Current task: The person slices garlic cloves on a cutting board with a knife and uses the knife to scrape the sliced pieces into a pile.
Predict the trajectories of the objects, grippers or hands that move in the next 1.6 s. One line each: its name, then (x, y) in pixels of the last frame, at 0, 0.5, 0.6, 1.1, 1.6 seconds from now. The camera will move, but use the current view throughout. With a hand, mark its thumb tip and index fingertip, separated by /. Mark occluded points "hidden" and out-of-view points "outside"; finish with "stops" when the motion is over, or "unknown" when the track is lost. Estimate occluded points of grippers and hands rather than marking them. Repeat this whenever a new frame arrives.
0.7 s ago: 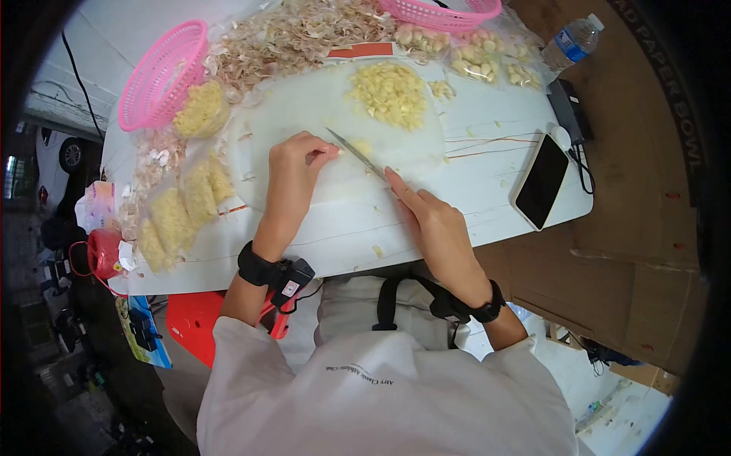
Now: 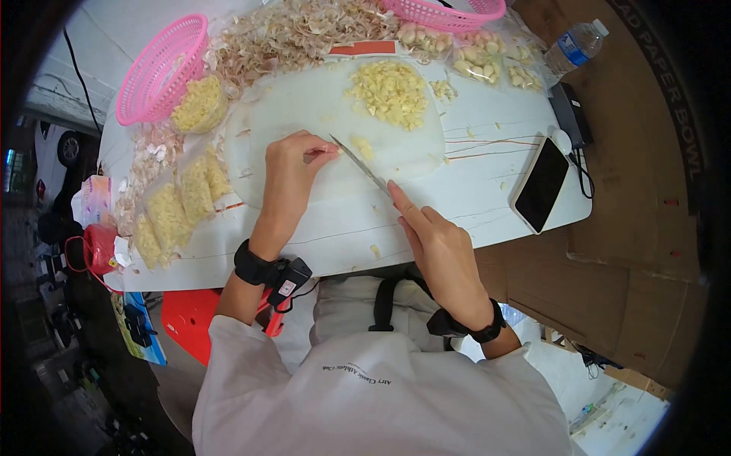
small kitchen knife: (367, 170) (348, 147) (354, 150) (367, 168) (369, 171)
right hand: (404, 225)/(392, 180) (388, 197)/(374, 155) (390, 197)/(380, 156) (405, 223)/(394, 179) (414, 225)/(396, 184)

